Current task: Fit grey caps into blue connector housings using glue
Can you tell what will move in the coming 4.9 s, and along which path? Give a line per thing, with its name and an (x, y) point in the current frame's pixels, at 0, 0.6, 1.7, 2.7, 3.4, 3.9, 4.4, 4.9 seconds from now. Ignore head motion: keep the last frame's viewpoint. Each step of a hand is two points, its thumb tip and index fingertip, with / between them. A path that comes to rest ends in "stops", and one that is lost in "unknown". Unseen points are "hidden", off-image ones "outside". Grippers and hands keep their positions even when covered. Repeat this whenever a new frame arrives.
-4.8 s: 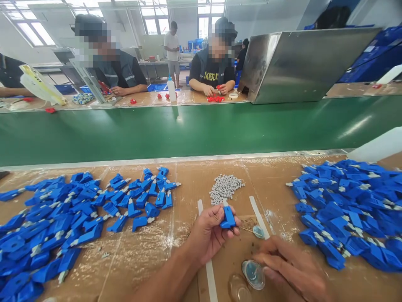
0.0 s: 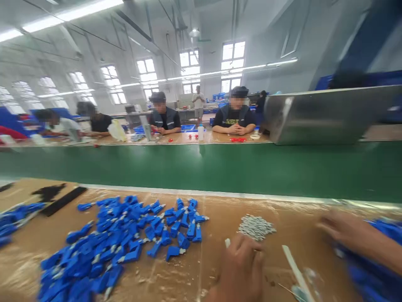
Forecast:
blue connector housing: hidden (325, 238) (250, 249) (261, 266) (262, 265) (261, 265) (258, 257) (226, 227)
thin wooden glue stick: hidden hidden outside (271, 253) (268, 251) (274, 254) (282, 282) hidden
left hand: (254, 255)/(261, 255) (254, 247)/(259, 254) (254, 241)/(252, 235) (254, 253)/(266, 266) (257, 252)/(267, 269) (256, 250)/(268, 264) (257, 245)/(265, 254) (226, 221)/(228, 220)
right hand: (308, 219)/(317, 228) (326, 238)/(319, 235) outside (281, 253)/(275, 258) (277, 252)/(269, 256) (289, 258)/(282, 261) outside/(290, 286) (253, 243)/(250, 251)

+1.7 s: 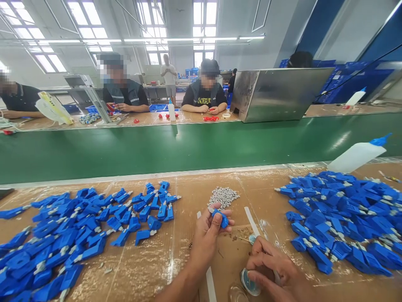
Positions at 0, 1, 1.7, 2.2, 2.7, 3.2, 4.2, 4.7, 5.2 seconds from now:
blue connector housing: (220, 219) (230, 229) (230, 230) (230, 230) (227, 224) (199, 204) (208, 211) (217, 218) (223, 224)
thin wooden glue stick: (254, 271) (238, 219) (235, 218) (239, 220) (246, 238) hidden hidden hidden hidden
left hand: (223, 212)/(223, 206) (225, 220)/(234, 228) (227, 220)/(235, 231) (226, 218)/(236, 227) (226, 215)/(233, 220) (199, 198)/(202, 197) (203, 207)/(212, 206) (210, 210)/(219, 213) (219, 216)/(228, 222)
right hand: (247, 267)/(251, 282) (246, 217)/(241, 222) (242, 217)/(236, 222) (252, 220)/(246, 223) (265, 253)/(252, 239) (224, 212)/(222, 219) (237, 203)/(233, 211) unknown

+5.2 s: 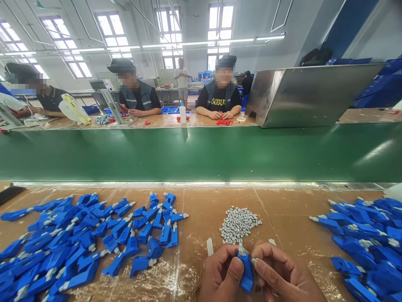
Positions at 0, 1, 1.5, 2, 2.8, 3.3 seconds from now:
blue connector housing: (245, 269) (250, 281) (253, 287) hidden hidden hidden
blue connector housing: hidden hidden hidden hidden (288, 274) (238, 260)
left hand: (240, 260)/(251, 265) (246, 270)/(254, 275) (251, 274)/(257, 282) (158, 210)/(151, 202) (304, 297)/(299, 260) (244, 250)/(244, 244)

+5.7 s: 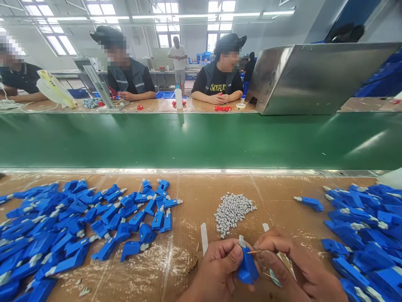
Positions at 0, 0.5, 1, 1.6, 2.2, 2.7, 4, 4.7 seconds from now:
blue connector housing: (247, 264) (246, 265) (210, 226) (203, 220) (213, 228) (234, 253) (239, 267) hidden
blue connector housing: (312, 203) (312, 203) (312, 203) (312, 203) (312, 203) (312, 203) (312, 203) (303, 201)
small grey cap: hidden hidden hidden hidden (236, 230) (240, 242) (246, 257) hidden
left hand: (241, 245)/(254, 261) (243, 248)/(257, 260) (210, 220)/(214, 213) (200, 211)/(205, 208) (206, 216)/(218, 220) (231, 242)/(243, 244) (239, 257)/(253, 258) (189, 219)/(192, 209)

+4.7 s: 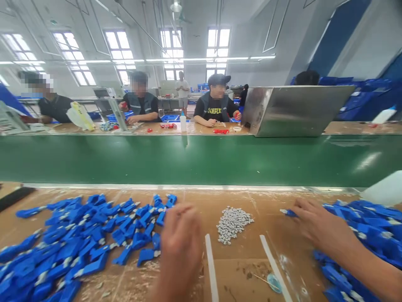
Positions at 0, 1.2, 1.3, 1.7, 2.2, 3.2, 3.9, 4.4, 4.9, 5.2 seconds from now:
blue connector housing: (291, 213) (232, 249) (233, 250) (243, 258) (245, 259) (226, 238) (206, 224) (210, 228) (228, 242) (234, 249)
thin wooden glue stick: hidden hidden hidden (275, 294) (253, 251) outside hidden hidden hidden hidden
left hand: (197, 221)/(200, 214) (232, 234)/(233, 239) (232, 234)/(233, 238) (241, 243)/(247, 247) (243, 243)/(251, 258) (226, 230)/(232, 233) (205, 216)/(208, 216) (210, 219)/(214, 220) (223, 232)/(229, 236) (229, 237)/(238, 246)
right hand: (292, 221)/(287, 222) outside outside (283, 281)/(282, 299) (263, 249)/(256, 252) outside (232, 241)/(230, 250) (236, 243)/(237, 251) (258, 237)/(257, 247) (255, 243)/(253, 252)

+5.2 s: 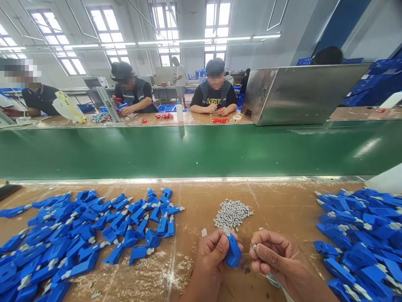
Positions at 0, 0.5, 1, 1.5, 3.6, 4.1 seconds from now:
blue connector housing: (232, 250) (239, 258) (237, 258) (242, 268) hidden hidden
small grey cap: (255, 247) (245, 250) hidden hidden hidden hidden
left hand: (227, 235)/(236, 242) (236, 247)/(246, 255) (237, 248)/(245, 252) (241, 258)/(259, 272) (137, 202)/(131, 199) (215, 232)/(219, 215)
right hand: (255, 244)/(253, 251) (247, 248)/(244, 259) (242, 248)/(241, 261) (250, 261)/(236, 243) unknown

